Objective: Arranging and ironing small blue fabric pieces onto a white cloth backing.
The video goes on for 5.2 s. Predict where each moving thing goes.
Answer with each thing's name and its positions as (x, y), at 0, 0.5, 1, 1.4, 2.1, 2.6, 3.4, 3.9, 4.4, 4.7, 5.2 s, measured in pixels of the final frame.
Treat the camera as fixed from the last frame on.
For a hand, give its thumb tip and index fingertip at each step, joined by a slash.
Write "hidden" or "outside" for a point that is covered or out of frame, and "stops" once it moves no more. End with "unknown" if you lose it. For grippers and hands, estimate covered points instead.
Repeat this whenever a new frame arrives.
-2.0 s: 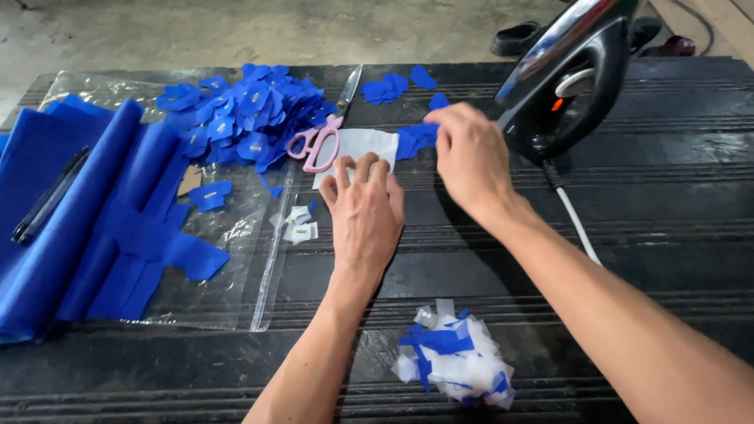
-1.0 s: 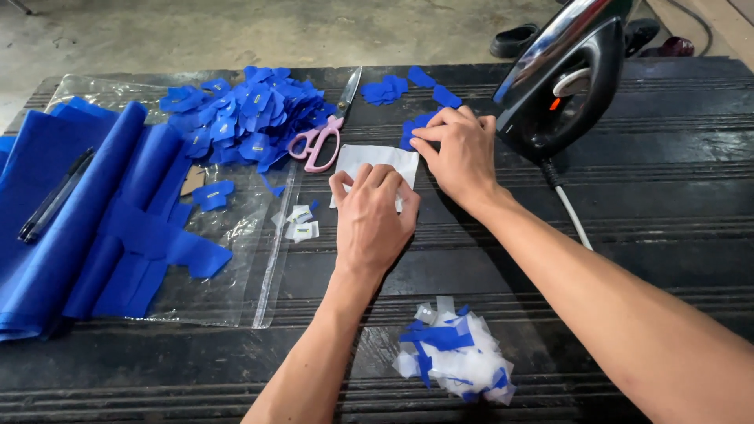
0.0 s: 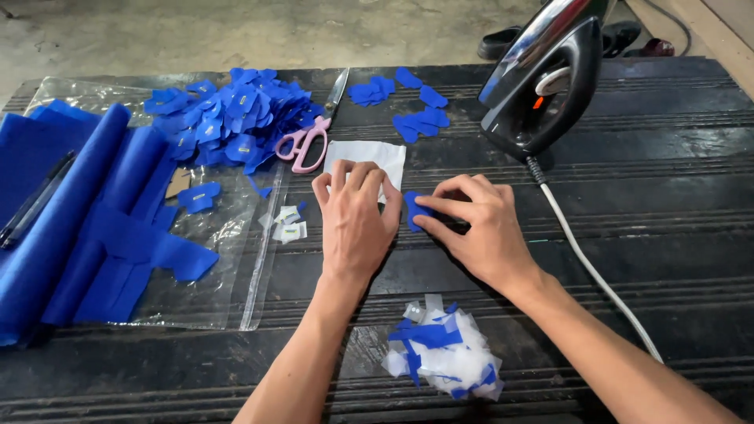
small translucent transfer label: hidden (287, 218) (298, 193) (422, 200) (427, 199) (431, 205) (429, 201) (433, 193) (423, 202) stops
left hand: (383, 182)/(386, 183) (296, 213)/(272, 218) (303, 201)/(288, 199) (424, 208)/(423, 187) (419, 203)/(422, 190) (423, 206)/(439, 195) (422, 208)/(422, 195) (402, 198)/(416, 185) (413, 222)/(410, 194) stops
right hand: (416, 216)/(418, 204) (421, 215)/(419, 201) (421, 215)/(421, 199) (435, 196)/(430, 199) (435, 196)/(431, 202) (426, 206)/(432, 205) (427, 211)/(432, 207) (434, 204)/(434, 192) (423, 211)/(424, 197) (422, 213)/(421, 195) (422, 211)/(419, 191)

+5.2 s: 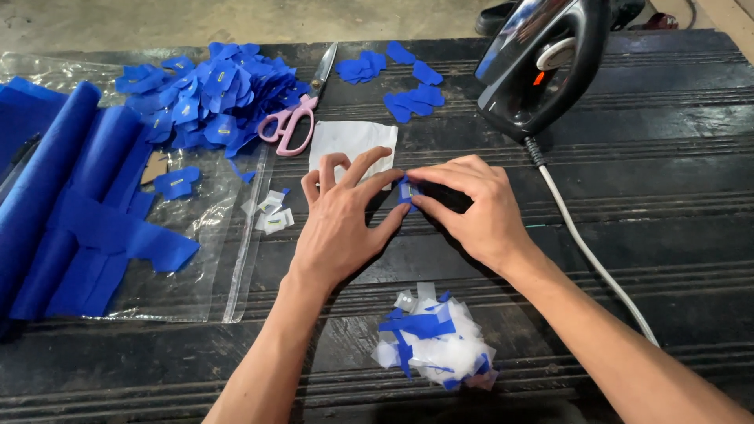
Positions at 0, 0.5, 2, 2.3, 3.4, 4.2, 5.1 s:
white square cloth: (353, 147) (353, 147) (353, 147) (353, 147) (400, 169) (414, 181) (415, 186)
black electric iron: (545, 62) (545, 62) (545, 62) (545, 62) (545, 62) (545, 62) (549, 40)
left hand: (401, 207)/(401, 177) (401, 209)/(400, 178) (403, 206)/(401, 176) (401, 206)/(401, 170) (405, 199)/(412, 186) (380, 187)/(374, 177) (380, 189)/(375, 179)
right hand: (414, 196)/(410, 174) (414, 197)/(410, 172) (416, 199)/(414, 165) (415, 198)/(415, 164) (435, 164)/(415, 164) (457, 160)/(442, 162) (565, 61)/(575, 65)

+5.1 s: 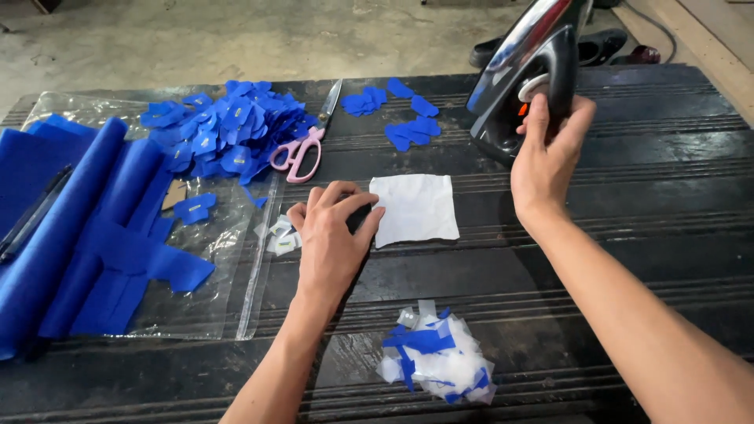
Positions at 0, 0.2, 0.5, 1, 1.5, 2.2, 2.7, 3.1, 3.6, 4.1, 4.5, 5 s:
white square cloth: (413, 210) (413, 209) (413, 209) (405, 212) (408, 208) (407, 206) (409, 207) (409, 207) (411, 209) (397, 203) (391, 203) (389, 203)
black electric iron: (527, 82) (516, 77) (490, 164) (503, 216) (506, 235) (500, 233) (507, 229) (504, 223) (516, 174) (516, 86) (522, 92) (521, 95)
left hand: (382, 213)/(377, 204) (381, 212)/(378, 204) (380, 211)/(377, 204) (380, 212)/(378, 204) (381, 211)/(378, 204) (380, 210)/(379, 204) (381, 211)/(379, 204) (380, 210)/(378, 204) (379, 210)/(378, 205) (366, 207)/(373, 203) (362, 205)/(369, 203) (427, 255)/(407, 207)
right hand: (543, 98)/(553, 101) (531, 66)/(541, 74) (474, 113)/(501, 132) (461, 180)/(516, 160) (473, 214)/(516, 186) (465, 213)/(508, 183) (476, 212)/(511, 185) (475, 210)/(513, 179) (496, 129)/(532, 150) (539, 62)/(558, 86) (537, 77)/(547, 103) (533, 87)/(537, 112)

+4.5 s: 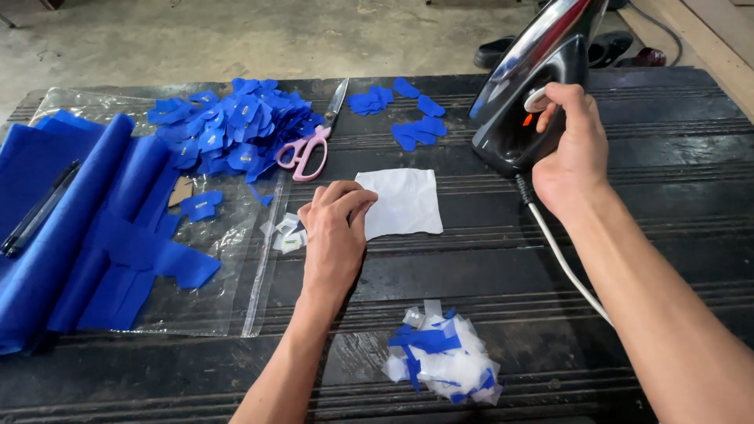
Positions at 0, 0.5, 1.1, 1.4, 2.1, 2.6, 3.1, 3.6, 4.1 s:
white square cloth: (399, 203) (399, 203) (399, 200) (399, 193) (399, 192) (384, 168) (357, 164) (351, 161) (351, 161)
left hand: (370, 204)/(377, 202) (436, 255)/(416, 207) (420, 236)/(410, 219) (408, 219)/(407, 221) (393, 204)/(397, 201) (366, 194)/(373, 179) (354, 206)/(354, 186) (400, 221)/(399, 195) (407, 224)/(402, 200)
right hand: (548, 79)/(558, 105) (545, 88)/(548, 113) (566, 98)/(564, 120) (546, 148)/(575, 148) (421, 231)/(411, 214) (421, 233)/(412, 223) (425, 235)/(412, 220) (420, 217)/(414, 203) (410, 214)/(405, 201)

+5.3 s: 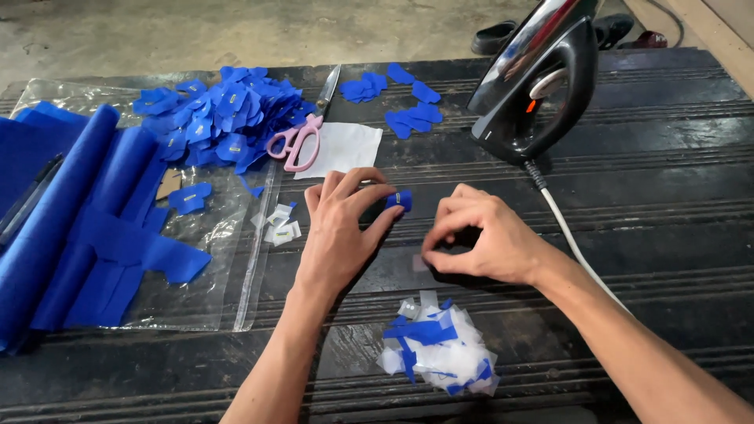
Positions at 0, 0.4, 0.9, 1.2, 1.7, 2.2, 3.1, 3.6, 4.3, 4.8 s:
small blue shirt-shaped fabric piece: (398, 200) (390, 191) (382, 183) (395, 190) (394, 188) (394, 192) (395, 189) (396, 190) (314, 129) hidden
small translucent transfer label: (421, 263) (421, 274) (424, 283) stops
left hand: (402, 211)/(395, 195) (391, 202)/(390, 181) (380, 194)/(346, 120) (392, 205)/(362, 123) (390, 202)/(349, 133) (391, 194)/(359, 142) (391, 194)/(356, 146) (389, 196)/(359, 148) (302, 137)/(300, 137) (275, 122)/(259, 109)
right hand: (428, 260)/(428, 253) (424, 270)/(421, 254) (410, 190)/(419, 136) (395, 199)/(402, 151) (398, 197)/(408, 159) (403, 196)/(410, 160) (409, 194)/(408, 170) (406, 197)/(409, 169) (428, 176)/(415, 164) (423, 183)/(410, 177)

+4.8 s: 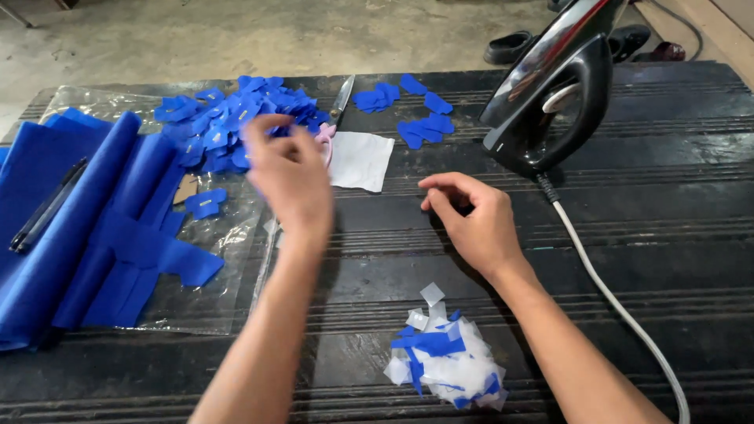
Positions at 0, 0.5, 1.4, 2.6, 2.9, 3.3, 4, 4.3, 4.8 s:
small blue shirt-shaped fabric piece: (409, 134) (409, 132) (412, 186) (411, 211) (411, 211) (411, 213) (415, 219) stops
small translucent transfer label: hidden hidden hidden hidden (292, 222) (291, 221) (425, 194) (421, 197) (424, 189)
left hand: (288, 133)/(273, 121) (389, 196)/(396, 177) (376, 205)/(410, 192) (362, 203)/(384, 185) (310, 222)/(294, 203) (305, 222)/(287, 204) (427, 201)/(427, 177) (413, 204)/(417, 177) (420, 199)/(410, 172)
right hand: (432, 195)/(420, 188) (408, 174)/(407, 151) (435, 207)/(421, 200) (443, 208)/(424, 211) (441, 208)/(424, 214) (440, 208)/(422, 216) (423, 204)/(427, 190) (415, 208)/(418, 184) (422, 202)/(427, 188)

